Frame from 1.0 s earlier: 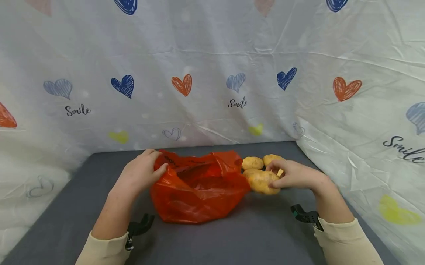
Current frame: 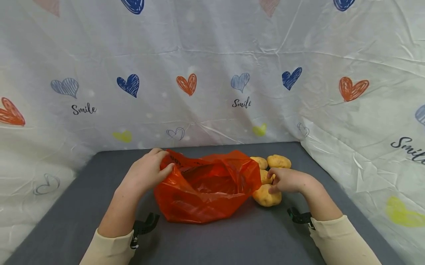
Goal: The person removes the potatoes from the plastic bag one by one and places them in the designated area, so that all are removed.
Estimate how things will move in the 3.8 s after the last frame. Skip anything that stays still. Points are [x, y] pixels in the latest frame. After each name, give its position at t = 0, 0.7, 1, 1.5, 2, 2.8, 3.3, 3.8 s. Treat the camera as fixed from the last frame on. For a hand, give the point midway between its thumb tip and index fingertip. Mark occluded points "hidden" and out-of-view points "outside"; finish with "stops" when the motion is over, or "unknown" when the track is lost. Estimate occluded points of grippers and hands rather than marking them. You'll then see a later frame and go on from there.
yellow potato: hidden hidden hidden hidden hidden [202, 179] [238, 173] [296, 183]
red plastic bag: [205, 188] [203, 187] [197, 184] [202, 186] [201, 189] [198, 195] [201, 192] [204, 192]
right hand: [267, 187] [243, 165] [193, 175] [181, 184] [185, 183] [196, 179] [240, 172] [293, 176]

